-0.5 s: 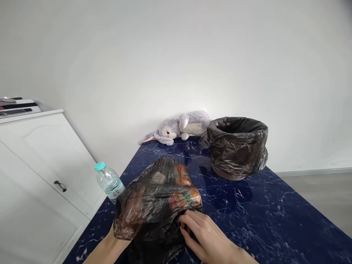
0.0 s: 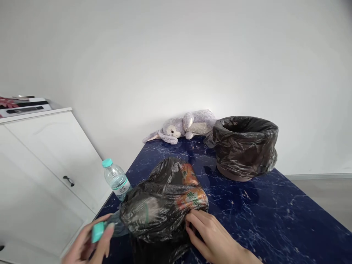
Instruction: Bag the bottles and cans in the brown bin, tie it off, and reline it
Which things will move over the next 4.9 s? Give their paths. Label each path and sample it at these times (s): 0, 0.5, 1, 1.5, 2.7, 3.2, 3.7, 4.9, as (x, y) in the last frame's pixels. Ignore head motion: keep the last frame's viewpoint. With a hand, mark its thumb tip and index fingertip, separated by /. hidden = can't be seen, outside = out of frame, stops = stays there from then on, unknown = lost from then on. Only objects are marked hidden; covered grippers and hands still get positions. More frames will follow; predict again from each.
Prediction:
clear water bottle with teal cap: hidden (69, 230) (98, 202) (101, 200) stops
loose black plastic bag: (162, 205) (163, 209) (164, 209) (164, 210) (165, 211) (164, 213) (164, 209) (169, 211)
right hand: (189, 227)/(189, 233) (190, 228)/(191, 235) (191, 229)/(191, 235) (191, 228)/(191, 234) (191, 229)/(191, 236) (194, 219)/(189, 207) (194, 212)/(192, 212) (201, 198)/(200, 202)

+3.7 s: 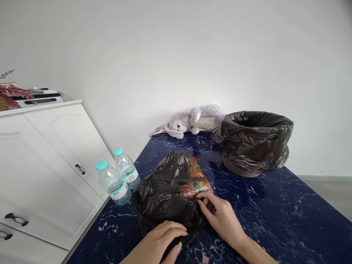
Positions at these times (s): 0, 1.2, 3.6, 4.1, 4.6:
orange soda can: (195, 189) (195, 189) (93, 220) (102, 214) (103, 221)
loose black plastic bag: (171, 197) (175, 199) (175, 211) stops
right hand: (199, 201)/(197, 201) (207, 187)/(206, 192) (212, 186)/(212, 193) stops

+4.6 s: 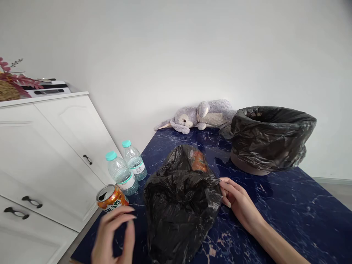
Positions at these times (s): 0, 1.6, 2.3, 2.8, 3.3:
orange soda can: (197, 161) (202, 197) (147, 169) (146, 179) (147, 179)
loose black plastic bag: (181, 202) (188, 187) (207, 205) stops
left hand: (140, 224)/(145, 219) (206, 211)/(214, 185) (153, 173)/(146, 164) (152, 178)/(155, 170) (151, 176)/(157, 161)
right hand: (220, 180)/(220, 187) (236, 175)/(238, 184) (249, 172)/(251, 177) (243, 174)/(246, 181) (241, 173)/(247, 186)

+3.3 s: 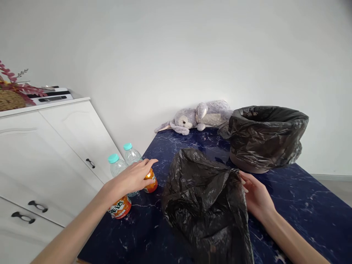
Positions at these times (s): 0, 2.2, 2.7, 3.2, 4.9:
loose black plastic bag: (207, 204) (261, 233) (258, 231) (275, 229) (252, 215)
left hand: (152, 177)/(157, 163) (197, 227)/(205, 202) (190, 239)/(198, 226) (189, 201)/(193, 184) (199, 238)/(196, 235)

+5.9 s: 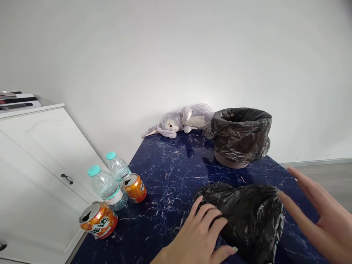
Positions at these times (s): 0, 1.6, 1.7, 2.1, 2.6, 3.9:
loose black plastic bag: (245, 218) (215, 215) (219, 219) (224, 219) (220, 215) (242, 172)
left hand: (239, 256)/(232, 222) (216, 250)/(220, 205) (217, 239)/(223, 230) (218, 211)/(214, 222) (203, 195)/(200, 186) (201, 195)/(200, 193)

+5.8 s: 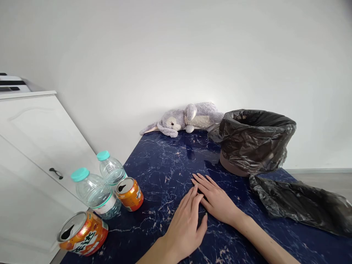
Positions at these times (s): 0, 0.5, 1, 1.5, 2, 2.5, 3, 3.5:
brown bin with black liner: (255, 142) (255, 142) (255, 142) (255, 142) (255, 142) (254, 140) (233, 142) (204, 156)
left hand: (206, 216)/(208, 196) (206, 217)/(207, 195) (207, 217)/(208, 196) (202, 214)/(200, 190) (198, 212)/(195, 187) (201, 211)/(199, 189) (198, 207)/(194, 186) (214, 239)/(211, 235)

